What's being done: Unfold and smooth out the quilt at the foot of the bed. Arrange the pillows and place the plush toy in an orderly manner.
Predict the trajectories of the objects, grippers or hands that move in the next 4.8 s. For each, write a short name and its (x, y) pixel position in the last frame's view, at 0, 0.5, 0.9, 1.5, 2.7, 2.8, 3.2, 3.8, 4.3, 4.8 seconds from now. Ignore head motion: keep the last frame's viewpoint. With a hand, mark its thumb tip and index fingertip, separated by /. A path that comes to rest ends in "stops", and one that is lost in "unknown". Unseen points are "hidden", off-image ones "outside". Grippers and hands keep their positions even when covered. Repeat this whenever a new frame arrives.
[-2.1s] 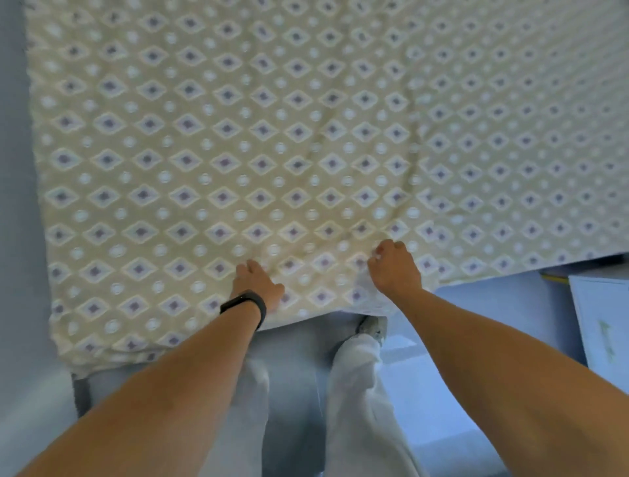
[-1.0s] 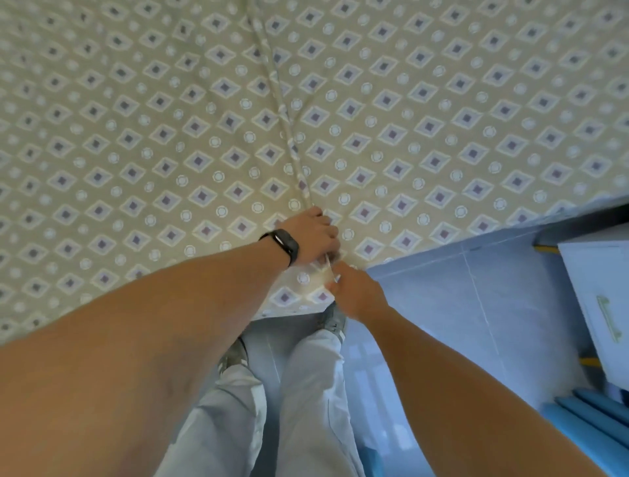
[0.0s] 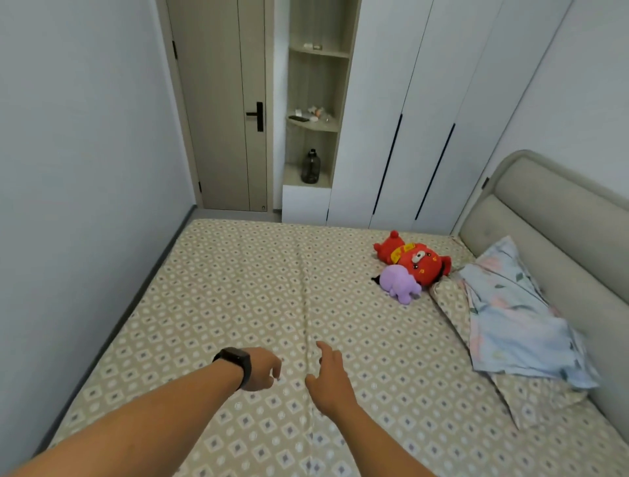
left hand: (274, 376)/(277, 372) (378, 408)/(381, 411) (460, 433)/(463, 436) (467, 458)/(462, 452) outside outside outside outside outside (567, 425)/(562, 431)
right hand: (310, 373)/(319, 342) (413, 418)/(423, 392) (507, 455)/(502, 440) (500, 454)/(497, 451) outside outside outside outside outside (576, 421)/(569, 420)

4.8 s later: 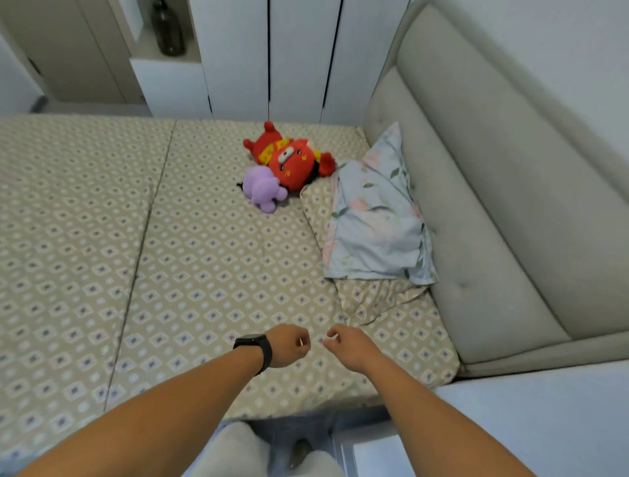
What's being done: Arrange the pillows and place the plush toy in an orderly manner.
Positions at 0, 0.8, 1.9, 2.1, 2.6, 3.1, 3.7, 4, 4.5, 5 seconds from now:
light blue floral pillow: (378, 216) (378, 216) (376, 210) (375, 208) (391, 196) (363, 245) (352, 309) (357, 275) (343, 294) (342, 299)
beige diamond-patterned pillow: (364, 293) (364, 293) (364, 293) (364, 293) (364, 293) (364, 293) (364, 293) (364, 293) (364, 293) (367, 227)
left hand: (308, 344)/(306, 350) (344, 263)/(343, 268) (334, 226)/(335, 230) (324, 238)/(326, 243) (331, 233)/(332, 236) (351, 220)/(316, 208) (332, 275)/(335, 286) unknown
right hand: (323, 338)/(329, 334) (391, 262)/(391, 264) (382, 221)/(379, 212) (367, 229)/(371, 224) (382, 193)/(390, 199) (383, 197)/(395, 202) (367, 231)/(376, 244) (398, 196)/(398, 218) (396, 278)/(394, 284) (410, 265)/(408, 269)

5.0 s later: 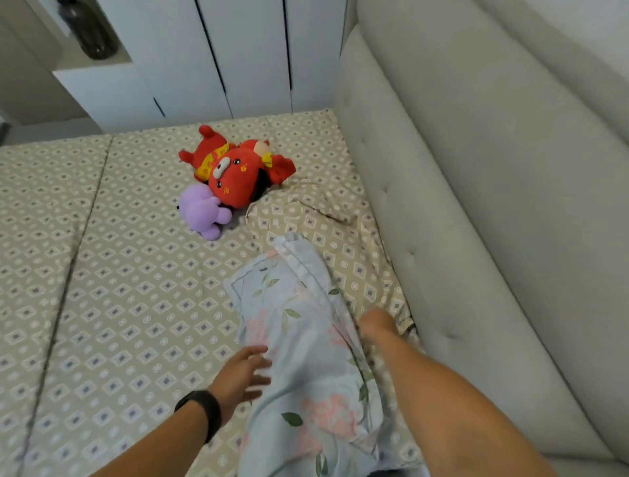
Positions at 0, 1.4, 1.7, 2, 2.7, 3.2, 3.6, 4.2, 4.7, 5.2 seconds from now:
light blue floral pillow: (305, 359) (305, 359) (305, 359) (305, 359) (305, 359) (305, 359) (304, 372) (361, 304) (376, 291) (387, 310)
beige diamond-patterned pillow: (329, 251) (248, 195) (149, 275) (71, 345) (19, 385) stops
left hand: (267, 360)/(269, 350) (96, 283)/(109, 278) outside outside outside (220, 390)/(226, 384) (294, 401)/(270, 377) (366, 326)/(344, 302) (355, 316)/(344, 296) (369, 299)/(359, 278)
right hand: (365, 321)/(367, 322) (171, 125)/(193, 155) outside outside (20, 390)/(31, 399) (314, 368)/(321, 378) (332, 363)/(361, 358) (382, 314)/(389, 310) (392, 313)/(419, 296) (435, 313)/(435, 292)

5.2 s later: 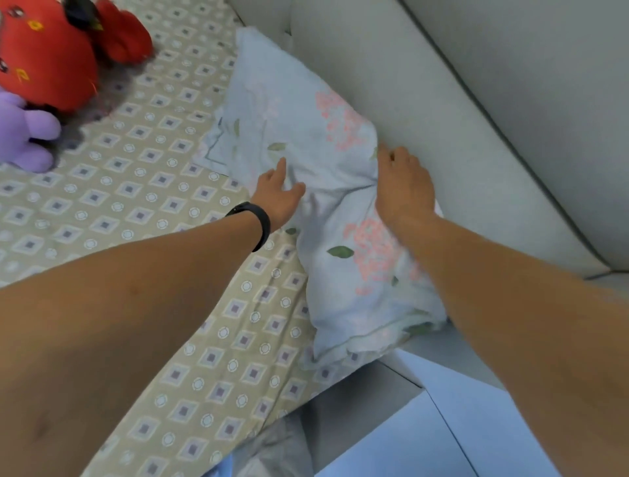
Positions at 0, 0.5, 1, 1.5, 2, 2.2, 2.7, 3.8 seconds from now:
light blue floral pillow: (329, 197) (348, 223) stops
left hand: (302, 182)/(282, 159) (298, 321)/(294, 313) (322, 381)/(318, 365) (327, 396)/(323, 393) (219, 415)/(230, 405) outside outside outside
right hand: (392, 177)/(388, 151) (352, 335)/(351, 330) (380, 352)/(372, 356) (383, 352)/(391, 353) (287, 365)/(325, 362) (145, 396)/(185, 351) outside outside

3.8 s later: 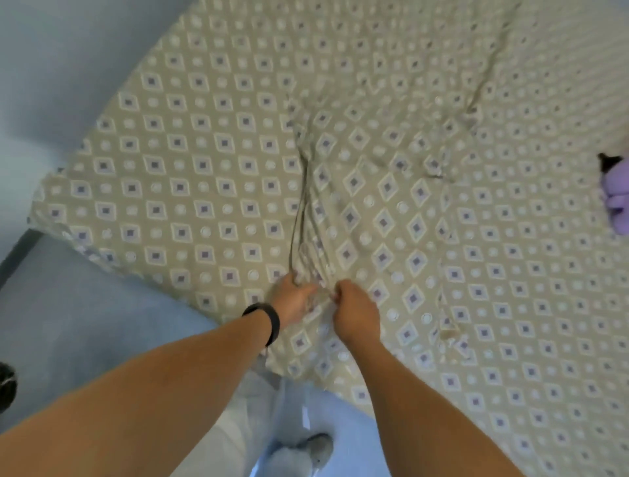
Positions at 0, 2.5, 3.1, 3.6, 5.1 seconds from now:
beige diamond-patterned pillow: (369, 231) outside (97, 18) (111, 69) outside

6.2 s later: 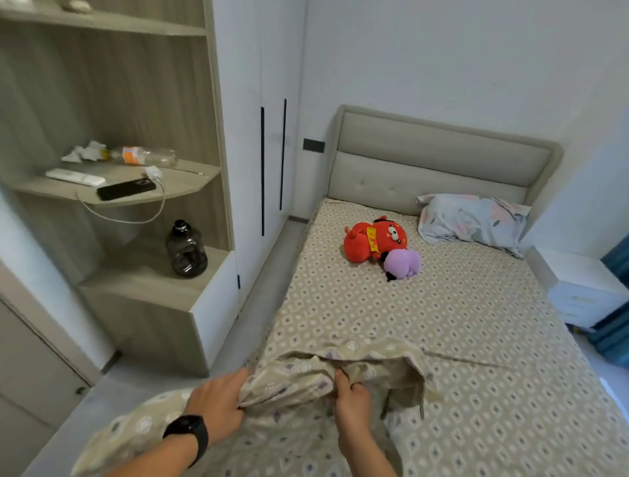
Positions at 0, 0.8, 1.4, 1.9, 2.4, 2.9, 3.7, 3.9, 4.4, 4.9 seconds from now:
beige diamond-patterned pillow: (295, 413) (191, 333) (263, 292) (327, 272) (367, 259) (355, 222) (370, 195) (366, 204) (361, 204) (361, 204)
left hand: (235, 407)/(248, 386) (99, 306)/(113, 291) (210, 251)/(217, 242) (299, 224)/(303, 217) (344, 209)/(349, 209) (341, 179)/(343, 178) (361, 163)/(366, 163) (361, 171)/(366, 169) (358, 188)/(361, 191) (377, 218)/(376, 222)
right hand: (337, 372)/(330, 393) (183, 293)/(174, 306) (272, 244)/(271, 260) (347, 236)/(345, 247) (383, 217)/(380, 223) (373, 184)/(371, 189) (390, 162)/(388, 165) (388, 168)/(389, 176) (380, 203)/(381, 208) (390, 218)/(393, 227)

